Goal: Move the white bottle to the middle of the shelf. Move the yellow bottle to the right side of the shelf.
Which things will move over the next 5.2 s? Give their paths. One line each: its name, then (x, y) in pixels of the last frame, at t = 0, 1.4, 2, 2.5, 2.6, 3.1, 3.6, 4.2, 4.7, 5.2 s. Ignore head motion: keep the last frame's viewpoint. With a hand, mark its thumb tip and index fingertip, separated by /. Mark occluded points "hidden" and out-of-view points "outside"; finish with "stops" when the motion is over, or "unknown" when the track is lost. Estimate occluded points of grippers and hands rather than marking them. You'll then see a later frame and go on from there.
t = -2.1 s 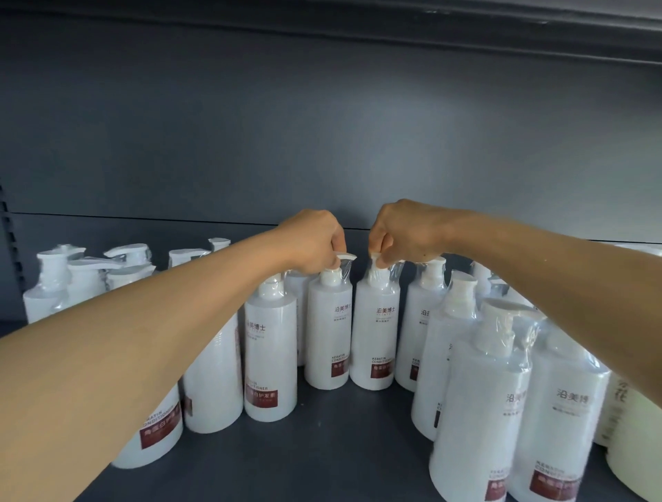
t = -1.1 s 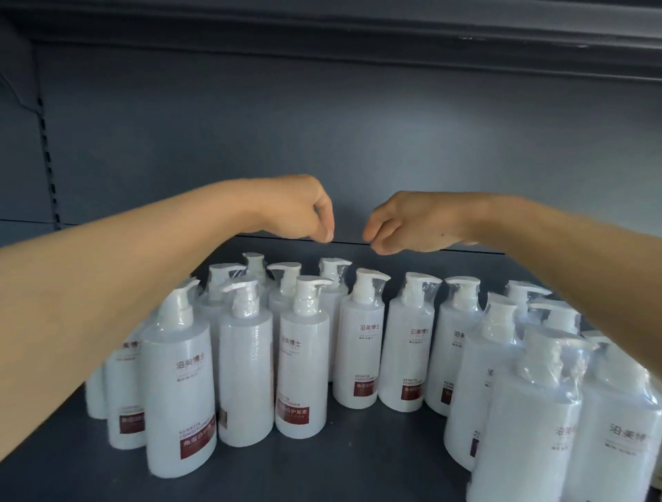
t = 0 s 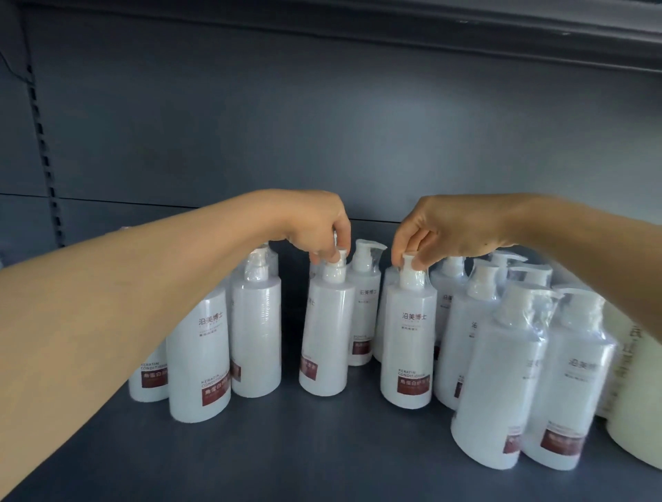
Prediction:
white pump bottle: (327, 331) (367, 340) stops
white pump bottle: (331, 314) (331, 314) (331, 314) (331, 314) (331, 314) (321, 289) (293, 298) (296, 298) (304, 298) (300, 272)
white pump bottle: (255, 331) (255, 331) (255, 331) (255, 331) (255, 331) (255, 331) (256, 328) (255, 327) (268, 330) (311, 334)
left hand: (335, 257)/(346, 256) (380, 303)/(384, 275) (383, 309)/(380, 276) (371, 308)/(375, 268) (349, 276)/(360, 241) (295, 235)/(296, 236) (288, 247)/(273, 260) (274, 262)/(265, 262) (271, 266)/(285, 263) (324, 260)/(318, 260)
right hand: (407, 269)/(391, 271) (425, 273)/(413, 267) (424, 274)/(416, 273) (425, 264)/(410, 252) (420, 232)/(398, 221) (326, 243)/(316, 237) (301, 240)/(321, 246) (310, 249)/(310, 254) (312, 248)/(309, 250) (349, 223)/(333, 222)

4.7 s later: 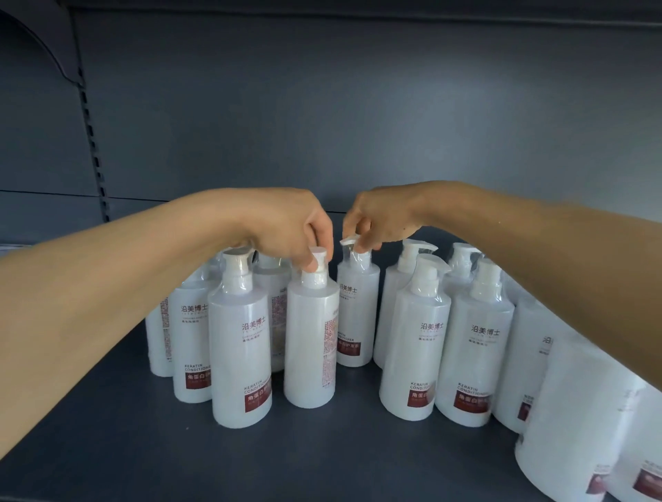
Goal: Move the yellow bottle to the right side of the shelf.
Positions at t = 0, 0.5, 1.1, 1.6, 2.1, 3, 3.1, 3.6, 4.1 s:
white pump bottle: (356, 307) (361, 284) stops
white pump bottle: (311, 336) (356, 341) stops
white pump bottle: (240, 350) (240, 350) (240, 350) (240, 350) (240, 350) (236, 353) (236, 353) (254, 358) (267, 355)
left hand: (314, 268)/(328, 265) (370, 262)/(363, 262) (366, 389)/(340, 327) (388, 388)/(342, 347) (379, 393)/(342, 346) (189, 360)/(149, 313) (192, 350)/(157, 309) (226, 340)/(177, 307) (223, 373)/(185, 335)
right hand: (355, 248)/(350, 249) (396, 222)/(378, 221) (351, 248)/(377, 268) (363, 256)/(363, 274) (363, 256)/(347, 261) (222, 276)/(211, 252) (225, 273)/(220, 258) (248, 327)/(306, 260) (238, 399)/(285, 368)

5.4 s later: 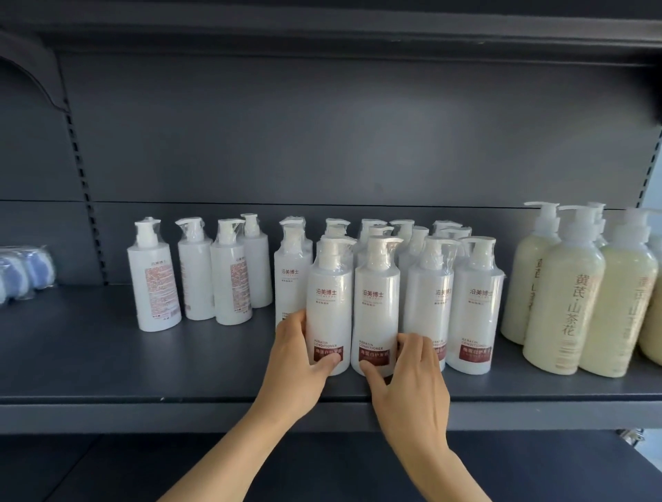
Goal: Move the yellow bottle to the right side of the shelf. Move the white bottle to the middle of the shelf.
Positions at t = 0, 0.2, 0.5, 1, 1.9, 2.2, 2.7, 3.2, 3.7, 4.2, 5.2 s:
white pump bottle: (154, 283) (154, 283) (154, 283) (154, 283) (154, 283) (154, 283) (154, 281) (164, 292) (223, 304) (225, 302) (230, 306)
white pump bottle: (231, 279) (231, 279) (231, 279) (231, 279) (231, 279) (231, 279) (227, 278) (242, 289) (290, 312) stops
left hand: (339, 352)/(317, 308) (339, 347)/(317, 305) (341, 346)/(320, 305) (343, 344)/(320, 304) (324, 358)/(310, 317) (217, 322)/(204, 283) (164, 292)/(143, 255) (172, 311)/(164, 283) (229, 324)/(223, 289) (230, 340)/(222, 302) (243, 344)/(228, 304)
right hand: (360, 358)/(391, 347) (362, 353)/(393, 350) (367, 346)/(400, 346) (420, 350)/(447, 333) (380, 357)/(400, 311) (290, 295)/(291, 254) (207, 225)/(216, 209) (224, 226)/(247, 234) (264, 237)/(287, 238) (284, 256)/(264, 255) (261, 254)/(276, 241)

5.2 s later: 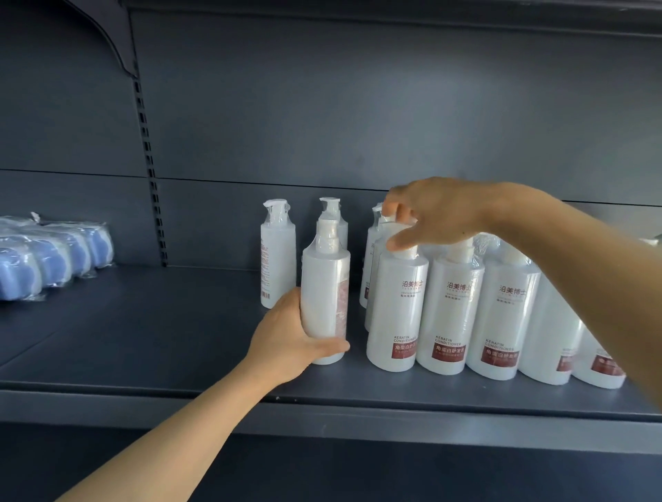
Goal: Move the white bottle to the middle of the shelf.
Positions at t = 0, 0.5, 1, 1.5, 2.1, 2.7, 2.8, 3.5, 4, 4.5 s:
white pump bottle: (325, 298) (338, 302) (347, 304) stops
white pump bottle: (277, 259) (277, 259) (277, 259) (277, 259) (276, 257) (286, 262) (286, 263) (325, 273) (328, 271) (345, 249)
white pump bottle: (333, 217) (333, 217) (333, 217) (333, 217) (333, 217) (288, 224) (287, 223) (318, 201) (328, 198) (320, 203)
left hand: (350, 341)/(323, 296) (353, 346)/(336, 294) (348, 350)/(342, 299) (321, 313)/(313, 262) (304, 257)/(269, 236) (298, 279)/(284, 249) (295, 282)/(288, 247) (331, 299)/(335, 254) (327, 304)/(330, 271) (346, 302)/(345, 263)
right hand: (383, 244)/(390, 230) (327, 228)/(331, 228) (343, 232)/(326, 224) (349, 198)/(334, 194) (331, 199)/(324, 188) (327, 206)/(331, 211) (328, 207)/(331, 210) (345, 213)/(342, 212) (346, 207)/(339, 215) (349, 207)/(341, 213)

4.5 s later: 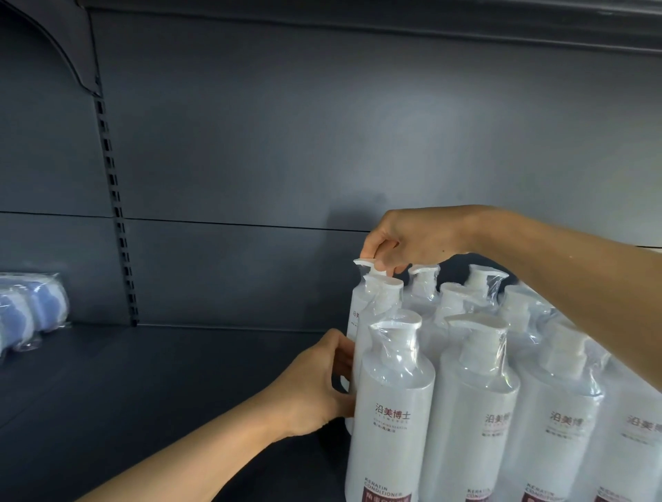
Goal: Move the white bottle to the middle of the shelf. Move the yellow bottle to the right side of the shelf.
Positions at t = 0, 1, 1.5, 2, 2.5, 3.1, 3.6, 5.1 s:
white pump bottle: (390, 430) (390, 430) (388, 430) (383, 418) (377, 409) (378, 409) (371, 400) (352, 393)
white pump bottle: (372, 326) (373, 316) (386, 297) (386, 297) (386, 297) (386, 297) hidden hidden
white pump bottle: (360, 300) (380, 310) (380, 310) (380, 310) (380, 310) (380, 310) hidden hidden
left hand: (378, 403)/(371, 339) (365, 410)/(367, 363) (396, 489)/(366, 391) (401, 494)/(376, 422) (403, 488)/(380, 422) (404, 499)/(377, 415) outside/(353, 397) outside/(360, 407)
right hand: (375, 266)/(366, 275) (381, 252)/(357, 246) (459, 341)/(447, 326) (458, 333)/(448, 332) (462, 335)/(463, 339) (499, 317)/(467, 279) outside outside/(640, 291)

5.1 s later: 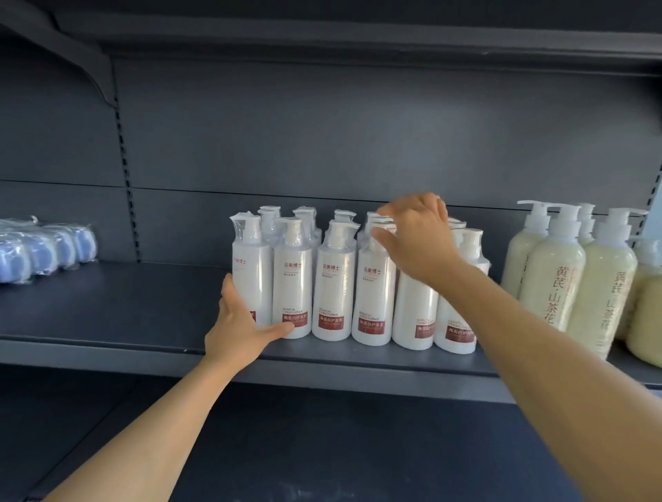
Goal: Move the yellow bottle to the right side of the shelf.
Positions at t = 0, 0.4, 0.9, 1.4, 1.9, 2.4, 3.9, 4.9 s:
white pump bottle: (251, 279) (255, 279) (257, 280) (265, 280) (267, 279) (252, 281) (252, 281) hidden
tall pale yellow pump bottle: (551, 279) (551, 279) (551, 279) (551, 279) (551, 279) (551, 279) (547, 290) (585, 295)
tall pale yellow pump bottle: (603, 293) (603, 293) (603, 293) (603, 293) (603, 293) (603, 293) (601, 295) (629, 282)
left hand: (293, 324)/(240, 272) (292, 325)/(237, 271) (292, 326)/(238, 272) (278, 322)/(242, 272) (264, 322)/(243, 277) (317, 347)/(288, 294) (554, 330)/(517, 295) outside/(655, 310)
right hand: (375, 225)/(381, 206) (369, 236)/(370, 226) (341, 220)/(338, 201) (344, 238)/(338, 208) (354, 286)/(369, 222) (472, 339)/(492, 279) (581, 358)/(586, 307) outside

